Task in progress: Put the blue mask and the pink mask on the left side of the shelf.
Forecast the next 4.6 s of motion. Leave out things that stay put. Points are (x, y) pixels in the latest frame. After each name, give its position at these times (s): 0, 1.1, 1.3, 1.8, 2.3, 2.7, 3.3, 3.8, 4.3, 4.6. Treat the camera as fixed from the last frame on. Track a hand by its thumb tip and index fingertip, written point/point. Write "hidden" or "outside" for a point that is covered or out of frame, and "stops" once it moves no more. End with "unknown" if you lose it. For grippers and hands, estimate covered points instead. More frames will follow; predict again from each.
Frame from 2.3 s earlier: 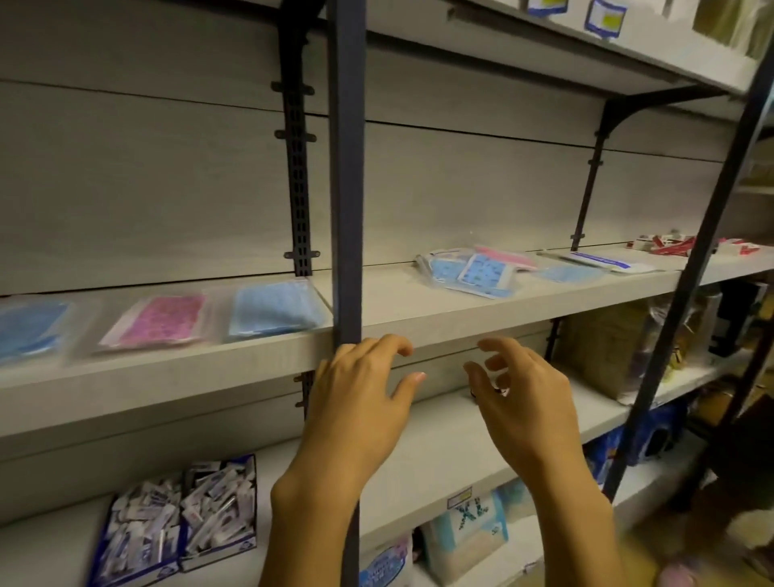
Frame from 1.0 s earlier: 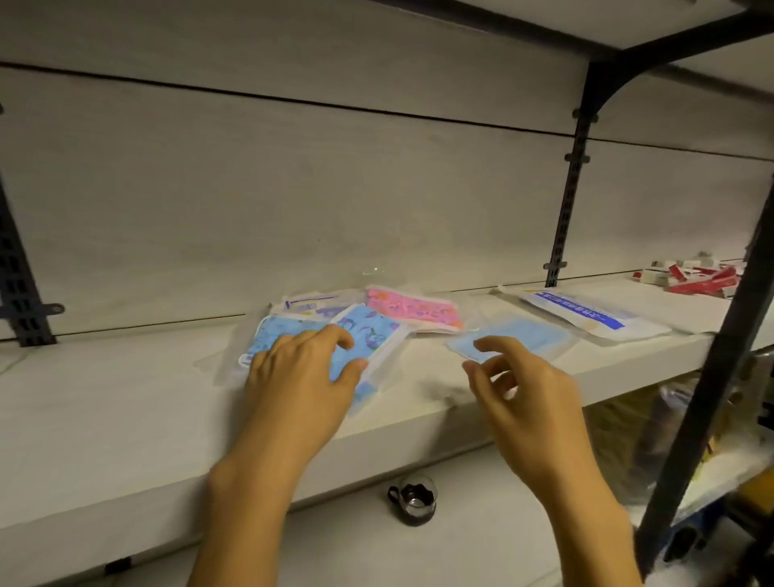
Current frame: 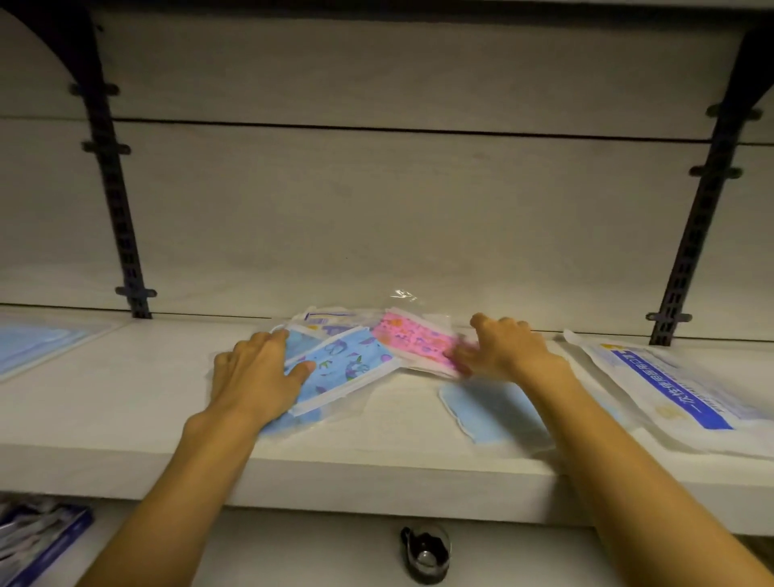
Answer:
blue mask with purple cartoon print in clear bag: (340, 366) (334, 347) (335, 351) (344, 342) (357, 346) (352, 334) (351, 315) (314, 301) (231, 408) outside
pink patterned mask in clear bag: (418, 340) (428, 345) (433, 342) (436, 322) (444, 335) (450, 335) (494, 321) (518, 313) (435, 367) (340, 384)
left hand: (309, 356)/(286, 328) (304, 336)/(285, 326) (296, 346)/(287, 320) (297, 361)/(304, 339) (317, 351)/(315, 324) (315, 363)/(309, 329) (307, 315)/(299, 284) (256, 289)/(241, 275) (88, 412)/(51, 405) outside
right hand: (448, 350)/(474, 328) (450, 362)/(490, 348) (475, 349)/(485, 307) (492, 322)/(495, 314) (466, 343)/(481, 292) (466, 336)/(488, 331) (525, 313)/(522, 287) (522, 311)/(521, 285) (446, 359)/(436, 326) (352, 376)/(333, 340)

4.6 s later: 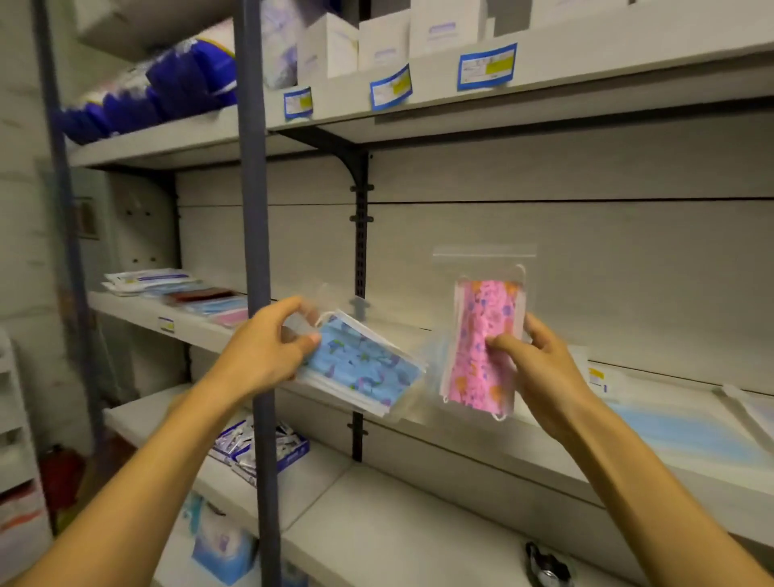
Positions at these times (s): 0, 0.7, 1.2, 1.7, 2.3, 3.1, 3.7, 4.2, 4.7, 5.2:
blue mask with purple cartoon print in clear bag: (360, 362) (123, 408) (60, 377) (46, 325) (82, 294) (113, 289) (109, 279) (120, 263) (151, 279) (148, 288)
pink patterned mask in clear bag: (484, 346) (269, 355) (214, 332) (207, 294) (249, 308) (265, 317) stops
left hand: (319, 335)/(319, 325) (110, 385)/(102, 380) (72, 339)/(65, 326) (80, 286)/(77, 288) (110, 262)/(111, 262) (141, 261)/(137, 263) (117, 262)/(118, 256) (135, 249)/(128, 243) (165, 266)/(162, 260) (171, 271)/(174, 261)
right hand: (491, 343)/(483, 321) (248, 347)/(251, 328) (191, 319)/(195, 313) (187, 279)/(187, 280) (231, 294)/(231, 297) (225, 281)/(245, 279) (191, 271)/(207, 263) (181, 264)/(194, 251) (184, 267)/(195, 256) (182, 273)/(192, 262)

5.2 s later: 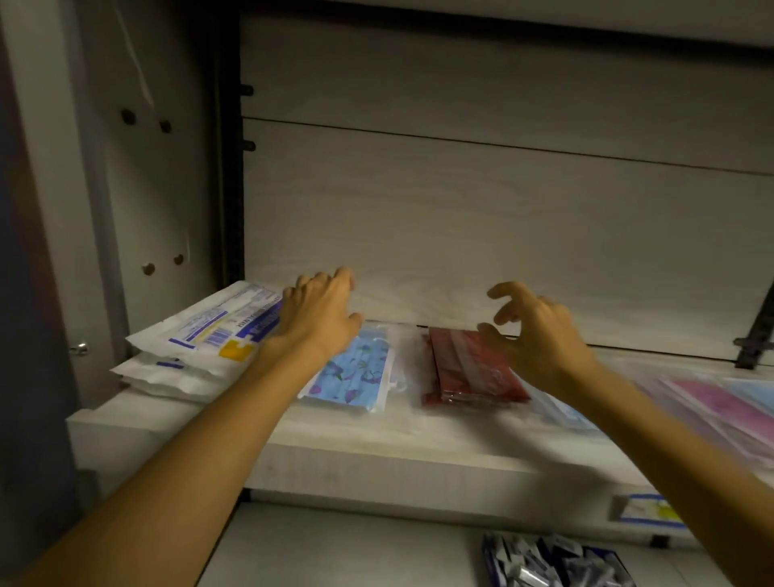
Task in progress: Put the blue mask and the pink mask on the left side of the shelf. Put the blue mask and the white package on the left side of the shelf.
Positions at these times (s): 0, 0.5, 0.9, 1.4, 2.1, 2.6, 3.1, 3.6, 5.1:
left hand: (359, 306)/(348, 279) (487, 346)/(477, 318) outside/(755, 395) outside outside outside outside outside outside
right hand: (478, 324)/(486, 290) (568, 366)/(576, 326) outside outside outside outside outside outside outside

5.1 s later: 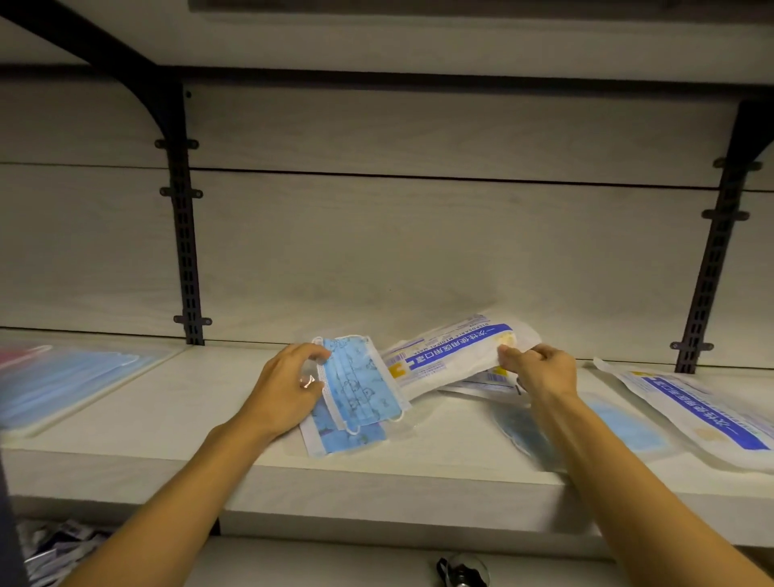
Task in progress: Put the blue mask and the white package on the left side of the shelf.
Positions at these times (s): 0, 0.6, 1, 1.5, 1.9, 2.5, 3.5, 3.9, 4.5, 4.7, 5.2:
light blue mask with fine print in clear bag: (359, 381) (344, 381) (349, 380) (346, 358) (310, 322) (188, 382) outside outside outside outside outside
white medical mask package with blue stripe: (457, 352) (464, 356) (474, 348) (472, 347) (452, 323) (369, 364) outside outside outside outside outside
left hand: (314, 379)/(332, 358) (329, 376)/(320, 320) (328, 371)/(315, 375) (322, 352)/(309, 354) (284, 315)/(268, 320) (134, 388)/(124, 396) outside outside outside outside outside
right hand: (503, 352)/(518, 359) (484, 354)/(511, 344) (490, 341)/(497, 331) (490, 328)/(492, 323) (478, 285)/(474, 286) (396, 328)/(393, 321) outside outside outside outside outside

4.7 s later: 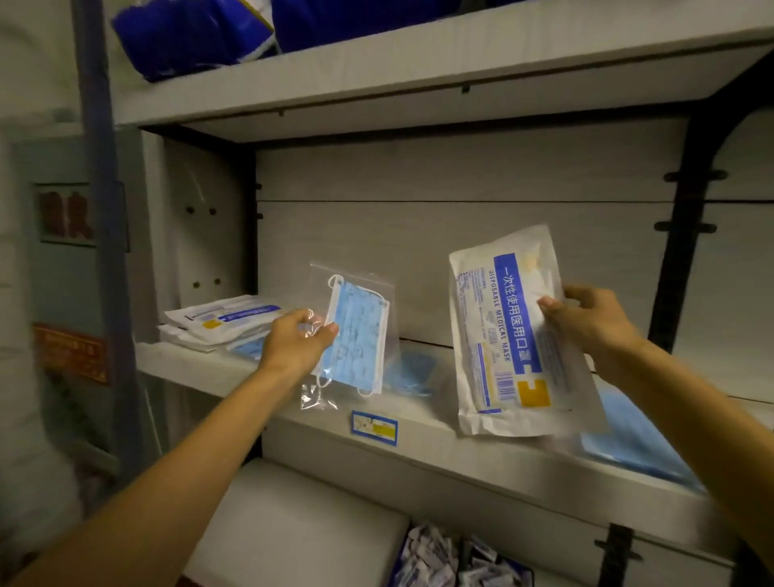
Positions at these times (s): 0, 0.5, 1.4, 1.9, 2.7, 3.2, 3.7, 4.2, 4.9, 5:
light blue mask with fine print in clear bag: (356, 338) (394, 333) (411, 367) stops
white medical mask package with blue stripe: (516, 334) (562, 351) (557, 354) (486, 351) (320, 318) (274, 303) (252, 306) (248, 314) (258, 310) (258, 310)
left hand: (335, 323)/(324, 326) (387, 315)/(374, 316) (392, 333)/(385, 325) (327, 349)/(317, 336) (167, 321)/(167, 307) (152, 308)/(152, 300) (187, 286)/(186, 276) (194, 281)/(195, 273) (203, 293)/(206, 285) (208, 295)/(212, 285)
right hand: (535, 294)/(534, 296) (571, 311)/(573, 316) (573, 313)/(574, 318) (505, 320)/(507, 324) (310, 290)/(320, 293) (266, 286)/(278, 289) (255, 291)/(260, 292) (256, 300)/(264, 301) (262, 290)/(282, 282) (264, 292)/(282, 282)

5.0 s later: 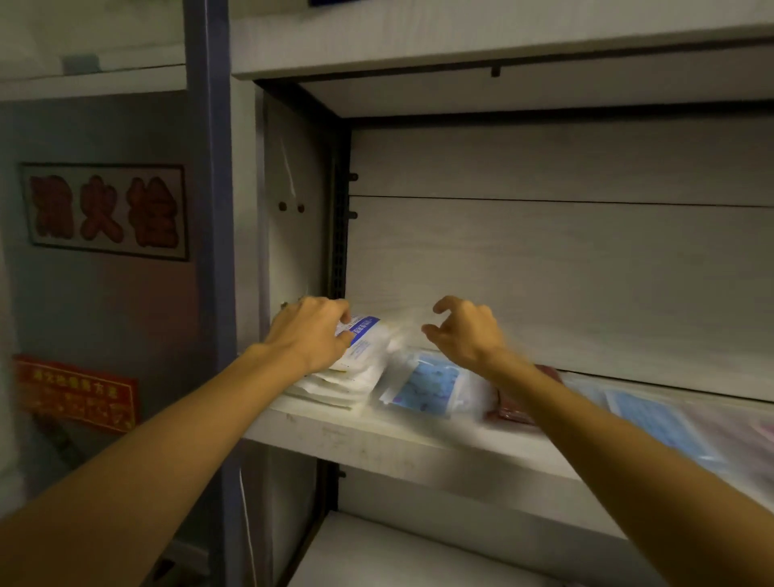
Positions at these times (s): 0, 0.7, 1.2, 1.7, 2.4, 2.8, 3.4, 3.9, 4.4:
left hand: (352, 330)/(348, 315) (652, 474)/(628, 443) outside outside outside outside outside outside outside
right hand: (423, 323)/(435, 308) outside outside unknown

